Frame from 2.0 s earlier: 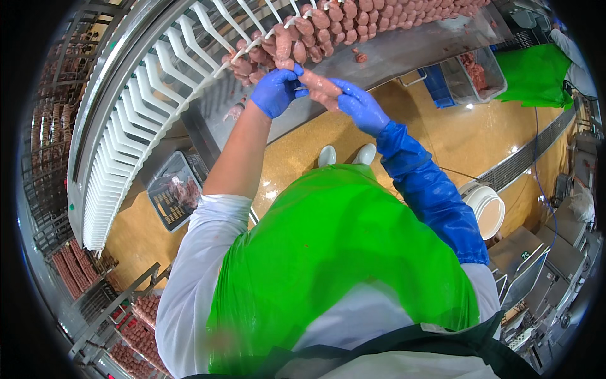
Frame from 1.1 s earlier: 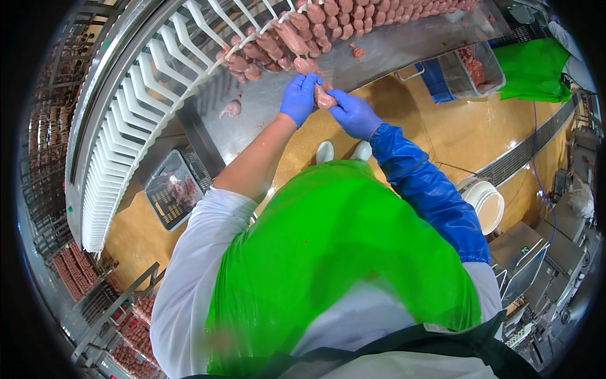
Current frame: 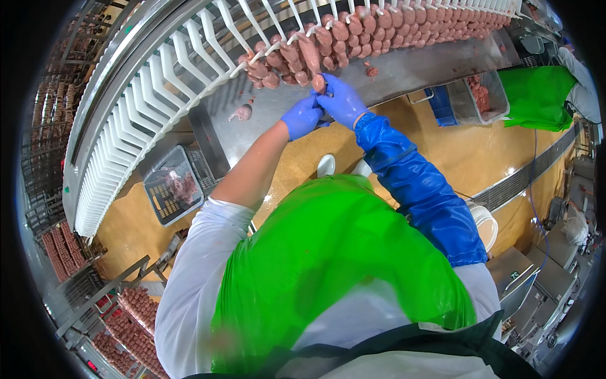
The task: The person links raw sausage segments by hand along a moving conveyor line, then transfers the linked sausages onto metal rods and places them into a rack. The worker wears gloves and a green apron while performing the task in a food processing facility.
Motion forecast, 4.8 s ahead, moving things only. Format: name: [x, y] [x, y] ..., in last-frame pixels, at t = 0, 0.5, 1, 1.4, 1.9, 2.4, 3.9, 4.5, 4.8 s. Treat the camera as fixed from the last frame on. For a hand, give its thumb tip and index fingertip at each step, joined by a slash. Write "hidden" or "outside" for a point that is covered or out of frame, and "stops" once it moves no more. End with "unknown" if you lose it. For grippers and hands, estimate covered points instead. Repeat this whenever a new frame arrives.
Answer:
chain of raw pink sausage links: [350, 40] [361, 35] [358, 35] [359, 35] [356, 35] [356, 34] [382, 30] [360, 32] [471, 52]
left hand: [326, 109]/[335, 103] [313, 53]/[320, 54] [315, 56]/[319, 55] [314, 56]/[319, 54] [312, 61]/[318, 65] [319, 62]/[321, 66] [313, 65]/[310, 68] [314, 61]/[308, 59] [289, 95]/[290, 99]
right hand: [313, 98]/[316, 80] [340, 76]/[337, 73] [331, 77]/[338, 73] [341, 74]/[339, 70] [332, 87]/[328, 84] [344, 93]/[333, 83] [328, 97]/[324, 89] [331, 101]/[312, 84] [355, 112]/[345, 92]

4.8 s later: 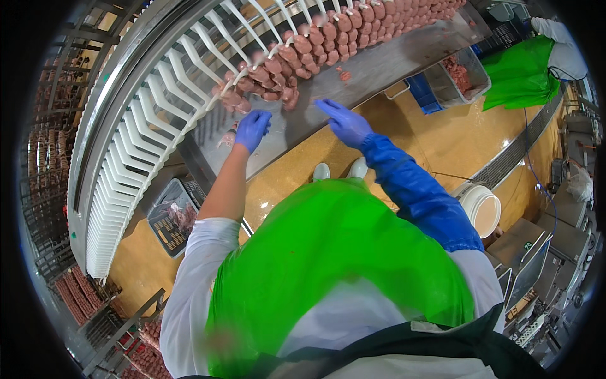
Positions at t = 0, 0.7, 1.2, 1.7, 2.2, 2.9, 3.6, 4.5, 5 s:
long steel rod: hidden hidden hidden hidden hidden hidden hidden [421, 365] outside
long steel rod: hidden hidden hidden hidden hidden hidden hidden [418, 364] outside
left hand: [268, 115]/[270, 118] [241, 140]/[231, 134] [274, 121]/[267, 108] [392, 181]/[392, 173] [402, 182]/[398, 175] [426, 247]/[421, 244] [425, 257]/[421, 252] [403, 292]/[396, 285] [396, 298]/[398, 288]
right hand: [333, 120]/[320, 102] [410, 216]/[413, 207] [401, 267]/[407, 260] [374, 313]/[378, 309] [361, 323]/[362, 320] [367, 326]/[365, 325] [387, 363]/[379, 363] [408, 368]/[405, 365] outside

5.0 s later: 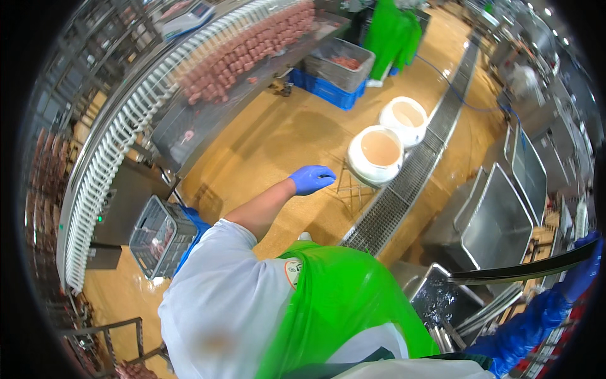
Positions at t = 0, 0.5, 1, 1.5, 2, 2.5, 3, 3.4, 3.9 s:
long steel rod: [526, 268] [428, 71] [278, 96] [95, 129] [119, 117] [125, 120] [127, 121] [120, 115] [120, 115]
long steel rod: [526, 275] [398, 60] [336, 84] [337, 84] [299, 86] [293, 93] [287, 85] [276, 50] [238, 69]
left hand: [333, 181]/[333, 178] [335, 126]/[331, 88] [225, 107]/[218, 105] [77, 201]/[72, 208] [81, 139]/[78, 141] [89, 136]/[86, 134] [90, 145]/[92, 142] [95, 115]/[100, 105] [185, 143]/[186, 134]

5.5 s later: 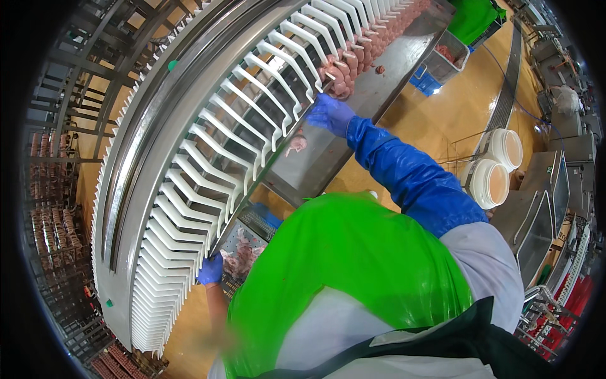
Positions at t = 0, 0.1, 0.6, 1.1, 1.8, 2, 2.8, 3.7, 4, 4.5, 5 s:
chain of raw pink sausage links: [369, 45] [369, 45] [369, 45] [369, 45] [369, 45] [369, 45] [390, 21] stops
long steel rod: [265, 169] [269, 158] [308, 101] hidden hidden hidden hidden hidden hidden hidden hidden
left hand: [217, 254]/[210, 253] [227, 234]/[218, 231] [288, 142]/[275, 141] [326, 82]/[307, 83] [321, 97]/[303, 93] [306, 123]/[282, 121] [422, 21]/[420, 25] [418, 17]/[415, 20] stops
right hand: [317, 94]/[310, 99] [313, 100]/[306, 107] [391, 129]/[392, 135] [446, 128]/[445, 132] [386, 19]/[377, 23] [390, 24]/[382, 28] [432, 44]/[425, 39] [430, 36]/[425, 35] [428, 26]/[424, 27] stops

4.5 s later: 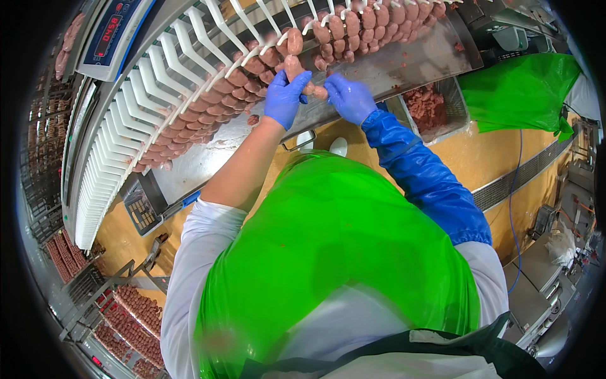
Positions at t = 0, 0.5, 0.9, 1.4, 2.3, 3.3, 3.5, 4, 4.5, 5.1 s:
chain of raw pink sausage links: [258, 76] [258, 75] [262, 73] [261, 71] [272, 65] [280, 61] [281, 58] [263, 73] [239, 84] [239, 84]
left hand: [307, 74]/[304, 75] [306, 73]/[304, 74] [311, 85]/[314, 87] [304, 74]/[310, 73] [317, 76]/[311, 83] [319, 78]/[320, 81] [313, 75]/[315, 75] [302, 91]/[293, 97] [138, 180]/[143, 173] [136, 157]/[142, 148]
right hand: [322, 93]/[326, 88] [325, 90]/[327, 88] [330, 111]/[326, 109] [338, 93]/[325, 89] [339, 113]/[324, 108] [330, 109]/[325, 102] [336, 96]/[329, 87] [335, 105]/[320, 94] [337, 70]/[336, 65] [324, 51]/[318, 52]

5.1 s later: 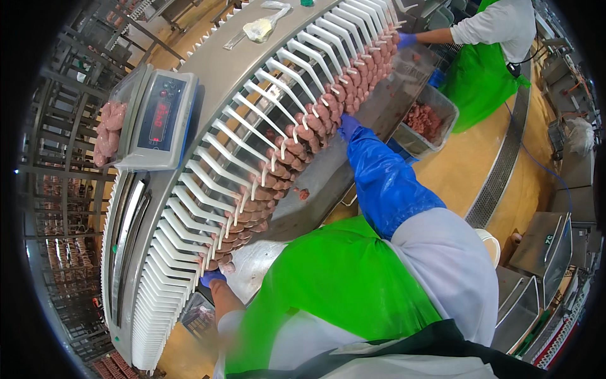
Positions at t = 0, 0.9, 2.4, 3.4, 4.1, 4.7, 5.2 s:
chain of raw pink sausage links: [294, 152] [294, 151] [316, 147] [274, 205] [309, 289] [319, 368] outside
long steel rod: [286, 147] [287, 150] [312, 149] [260, 218] [304, 301] [317, 371] outside
left hand: [196, 263]/[199, 254] [208, 255]/[212, 244] [206, 276]/[202, 265] [169, 310]/[174, 300] outside/[244, 370] outside outside
right hand: [339, 110]/[333, 114] [344, 89]/[333, 83] [411, 38]/[402, 38] [452, 40]/[436, 38] [399, 78]/[393, 67] [276, 189]/[265, 185] [198, 333]/[202, 337]

